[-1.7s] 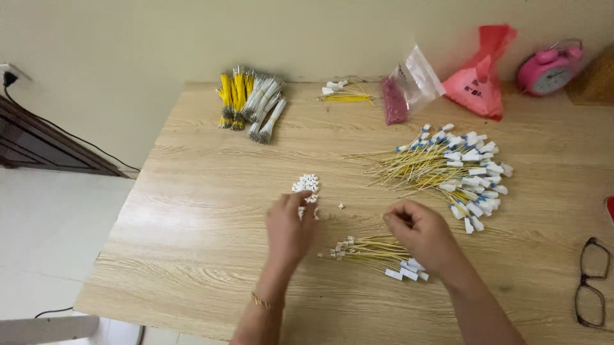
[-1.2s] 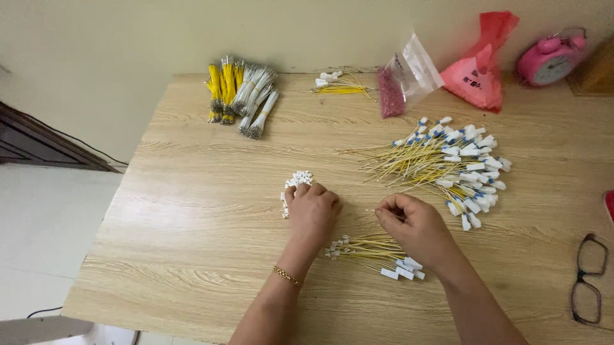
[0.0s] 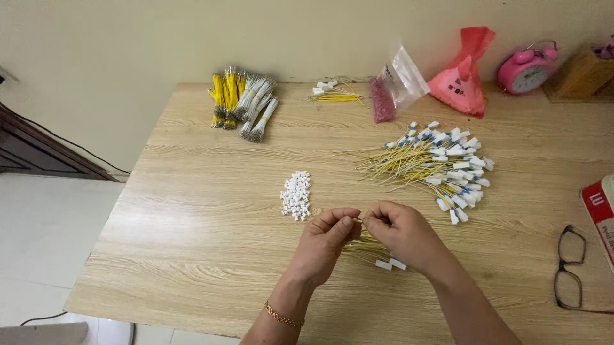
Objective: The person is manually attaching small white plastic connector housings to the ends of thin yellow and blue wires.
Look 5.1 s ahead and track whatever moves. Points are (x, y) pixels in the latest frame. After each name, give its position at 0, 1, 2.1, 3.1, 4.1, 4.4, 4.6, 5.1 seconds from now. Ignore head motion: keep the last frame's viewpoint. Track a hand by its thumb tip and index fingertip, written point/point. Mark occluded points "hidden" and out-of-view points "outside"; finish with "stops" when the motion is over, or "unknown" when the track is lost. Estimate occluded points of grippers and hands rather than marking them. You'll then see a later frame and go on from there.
yellow wire with white connector: hidden hidden (397, 141) (382, 219) (371, 218) (368, 220) (376, 223) (379, 216)
left hand: (349, 220)/(357, 214) (352, 219)/(359, 214) (345, 205)/(347, 198) (355, 221)/(358, 223) (348, 219)/(351, 218) (348, 219)/(348, 220) (319, 212)/(319, 207) (309, 189)/(307, 187)
right hand: (367, 221)/(369, 225) (361, 222)/(365, 224) (388, 147)/(389, 145) (378, 221)/(378, 210) (368, 220)/(365, 220) (361, 224)/(361, 219) (367, 223)/(369, 219) (370, 216)/(371, 216)

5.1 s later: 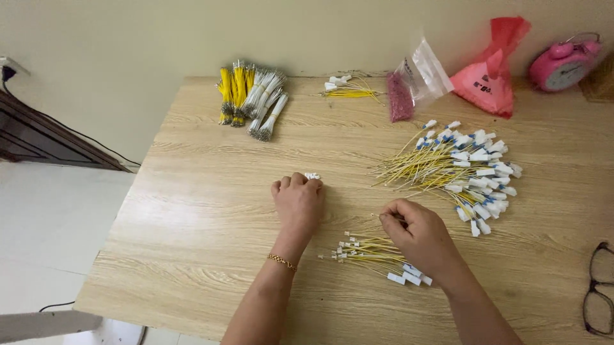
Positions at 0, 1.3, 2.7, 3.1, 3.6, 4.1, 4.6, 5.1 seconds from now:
left hand: (321, 188)/(318, 186) (355, 213)/(359, 210) (362, 217)/(366, 212) (362, 218)/(364, 207) (366, 219)/(367, 212) (358, 217)/(362, 210) stops

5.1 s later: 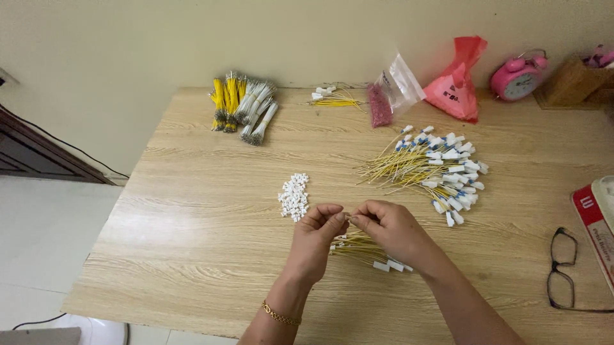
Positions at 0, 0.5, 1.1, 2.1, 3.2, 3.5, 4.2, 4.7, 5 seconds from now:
yellow wire with white connector: hidden hidden hidden hidden (397, 139) (371, 201) (358, 220) (360, 225) (356, 227)
left hand: (340, 216)/(341, 211) (333, 213)/(333, 208) (334, 211)/(333, 206) (340, 216)/(341, 209) (351, 184)/(342, 157) (366, 199)/(363, 192) (346, 226)/(344, 226) (338, 224)/(344, 222) (339, 230)/(341, 232)
right hand: (354, 220)/(357, 221) (351, 223)/(351, 214) (353, 222)/(354, 218) (364, 222)/(366, 218) (403, 141)/(411, 136) (387, 205)/(387, 197) (357, 226)/(356, 218) (359, 231)/(356, 227) (353, 233)/(353, 231)

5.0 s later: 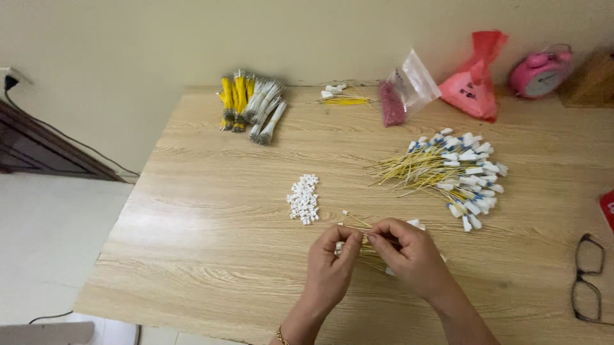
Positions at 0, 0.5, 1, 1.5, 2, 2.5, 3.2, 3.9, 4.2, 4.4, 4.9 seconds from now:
pile of yellow wires with white and blue connectors: (448, 172) (448, 172) (448, 172) (448, 172) (448, 172) (448, 172) (448, 172) (418, 152) (402, 148) (405, 148) (405, 157)
yellow wire with white connector: (374, 233) (384, 230) (386, 226) (382, 227) (381, 230) (380, 230) hidden hidden hidden hidden hidden
small white connector housing: hidden hidden (309, 201) (360, 224) (359, 228) (363, 226) hidden hidden hidden hidden hidden
left hand: (357, 236)/(359, 238) (316, 200)/(314, 195) (312, 196)/(309, 195) (350, 226)/(356, 219) (350, 228)/(358, 221) (355, 231)/(361, 226) (354, 231)/(355, 230) (371, 234)/(372, 223) (368, 235)/(368, 224) (366, 239)/(366, 226) (374, 246)/(374, 233)
right hand: (372, 239)/(371, 237) (372, 230)/(372, 232) (375, 226)/(375, 231) (374, 228)/(376, 233) (373, 231)/(376, 231) (369, 233)/(373, 234) (457, 186)/(461, 180) (401, 184)/(421, 155) (385, 180)/(404, 155) (410, 173)/(421, 158) (405, 171)/(408, 158)

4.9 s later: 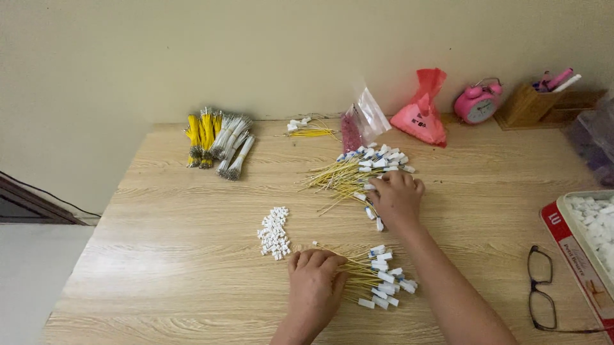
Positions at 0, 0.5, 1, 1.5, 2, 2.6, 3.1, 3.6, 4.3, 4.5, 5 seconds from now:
yellow wire with white connector: (366, 190) (354, 208) (356, 255) (346, 263) (348, 258) (346, 260) (353, 257) (351, 257) (352, 259) (349, 260) (347, 261)
left hand: (344, 274)/(343, 261) (332, 238)/(321, 212) (340, 260)/(338, 260) (332, 266)/(332, 265) (326, 260)/(331, 256) (326, 262)/(328, 262) (282, 251)/(281, 245) (288, 257)/(282, 255) (313, 254)/(314, 253) (318, 255)/(325, 251) (316, 257)/(324, 256)
right hand: (369, 195)/(371, 182) (371, 217)/(374, 210) (377, 263)/(378, 254) (341, 268)/(340, 261) (349, 262)/(349, 260) (341, 269)/(339, 262) (345, 259)/(345, 258) (339, 258)/(342, 259) (340, 260)/(341, 262) stops

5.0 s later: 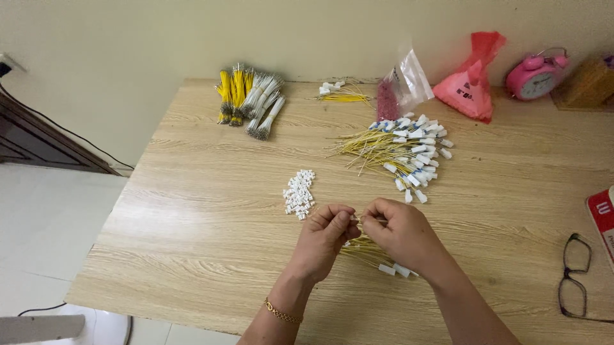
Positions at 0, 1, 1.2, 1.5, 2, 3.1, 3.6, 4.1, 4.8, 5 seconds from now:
yellow wire with white connector: hidden hidden hidden (412, 187) (425, 188) (369, 213) (372, 216) (374, 221) stops
left hand: (344, 213)/(352, 213) (353, 216)/(358, 213) (353, 215)/(358, 213) (348, 217)/(347, 215) (357, 218)/(357, 208) (355, 217)/(357, 216) (353, 221)/(360, 214) (349, 221)/(349, 213) (312, 207)/(314, 208) (316, 207)/(315, 205)
right hand: (365, 220)/(368, 223) (362, 219)/(364, 223) (363, 218)/(364, 221) (413, 193)/(422, 190) (432, 199)/(435, 185) (364, 216)/(364, 211) (369, 215)/(367, 219) (369, 223)/(369, 222) (364, 219)/(363, 223) (364, 220)/(365, 223)

